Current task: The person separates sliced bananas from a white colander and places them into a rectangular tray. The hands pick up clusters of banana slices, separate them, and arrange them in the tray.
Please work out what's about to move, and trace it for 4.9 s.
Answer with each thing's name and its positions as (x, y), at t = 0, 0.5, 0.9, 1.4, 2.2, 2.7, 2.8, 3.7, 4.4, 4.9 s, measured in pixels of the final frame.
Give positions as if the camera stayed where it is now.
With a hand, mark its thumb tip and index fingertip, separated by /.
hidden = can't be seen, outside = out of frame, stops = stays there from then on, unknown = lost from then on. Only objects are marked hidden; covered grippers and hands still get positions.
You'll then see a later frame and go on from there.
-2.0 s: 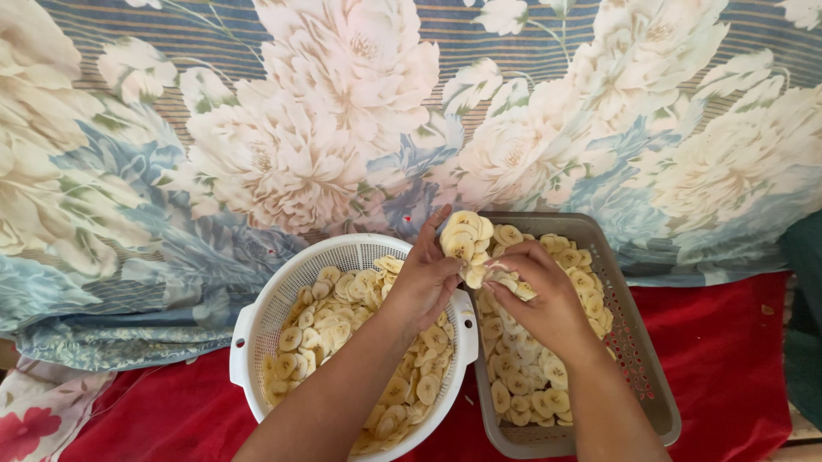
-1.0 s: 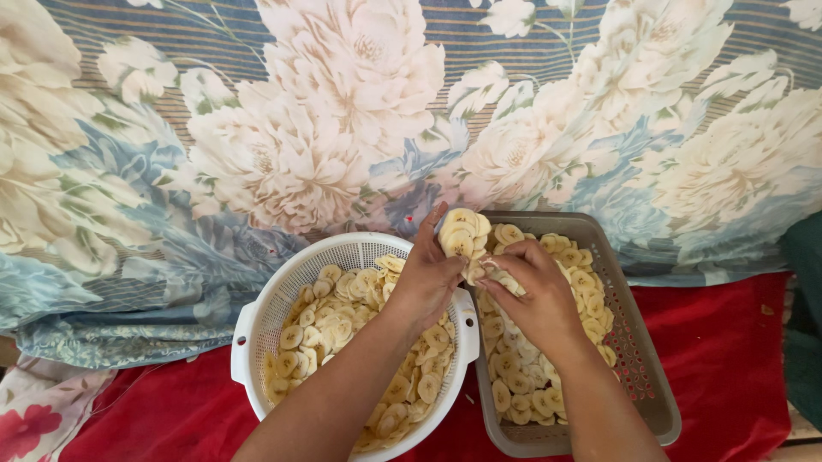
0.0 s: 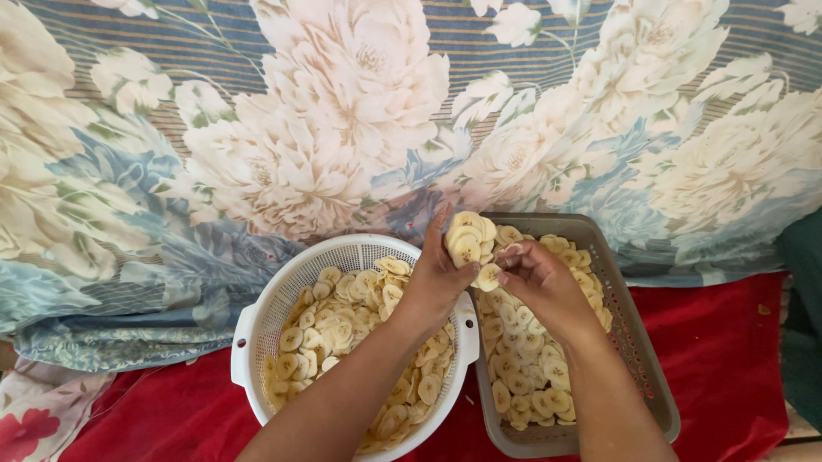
cluster of banana slices: (469, 240) (465, 238) (465, 233) (482, 244) (481, 244) (483, 242) (483, 243) (494, 249) (484, 246) (479, 242)
left hand: (476, 270)/(451, 206) (469, 261)/(447, 204) (467, 260)/(453, 203) (462, 245)/(469, 212) (466, 255)/(463, 214) (463, 249)/(465, 213) (465, 250)/(466, 212) (483, 279)/(484, 228) (461, 248)/(463, 214) (456, 242)/(461, 213)
right hand: (500, 277)/(501, 260) (511, 276)/(514, 272) (531, 267)/(529, 264) (484, 287)/(483, 260) (521, 258)/(519, 247) (488, 281)/(489, 255) (490, 278)/(484, 252) (500, 265)/(513, 241) (552, 243)/(553, 239) (580, 240)/(572, 247)

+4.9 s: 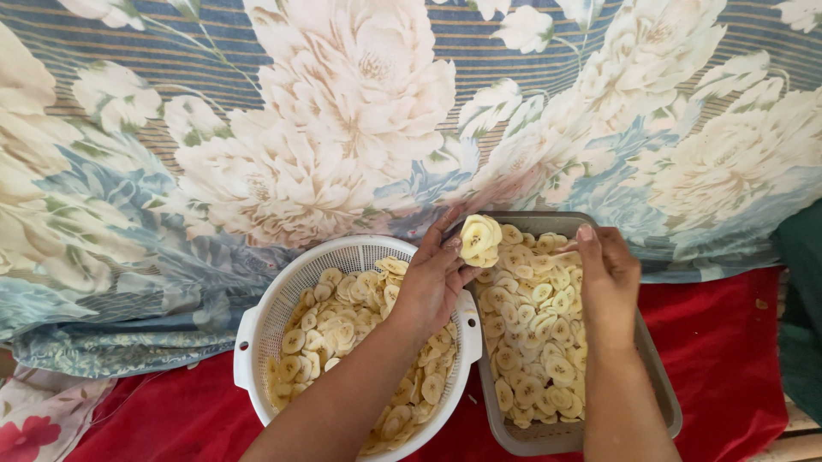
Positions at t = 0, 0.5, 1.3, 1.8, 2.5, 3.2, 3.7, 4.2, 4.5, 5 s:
cluster of banana slices: (479, 240) (498, 251) (493, 254) (498, 257) (473, 249) (498, 261) (494, 253) (487, 253) (487, 257) (496, 273)
left hand: (456, 240)/(460, 210) (490, 270)/(484, 227) (465, 253)/(471, 224) (491, 283)/(488, 233) (460, 250)/(462, 231) (488, 270)/(492, 253) (471, 267)/(472, 228) (484, 273)/(469, 222) (475, 262)/(472, 233) (494, 286)/(492, 243)
right hand: (581, 236)/(573, 244) (505, 258)/(512, 251) (553, 244)/(556, 236) (505, 257)/(514, 248) (553, 243)/(553, 238) (512, 264)/(512, 252) (514, 258)/(522, 248) (497, 264)/(500, 243) (524, 256)/(522, 239) (503, 277)/(507, 252)

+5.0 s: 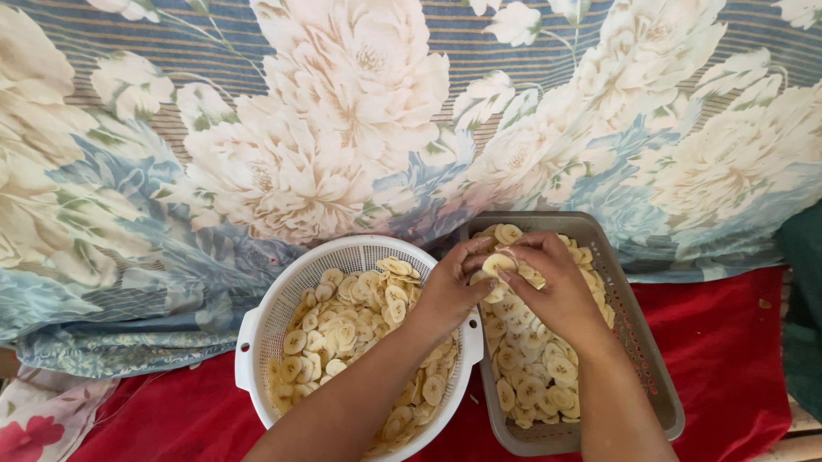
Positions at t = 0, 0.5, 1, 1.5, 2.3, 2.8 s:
cluster of banana slices: (496, 272) (500, 280) (499, 289) (501, 282) (494, 279) (479, 281)
left hand: (494, 285)/(492, 243) (498, 288)/(502, 253) (500, 292)/(500, 252) (496, 286)/(493, 247) (492, 273)/(482, 240) (477, 264)/(474, 234)
right hand: (503, 275)/(506, 251) (520, 268)/(524, 259) (505, 275)/(511, 265) (575, 244)/(577, 235) (576, 238)/(571, 235) (541, 250)/(535, 247)

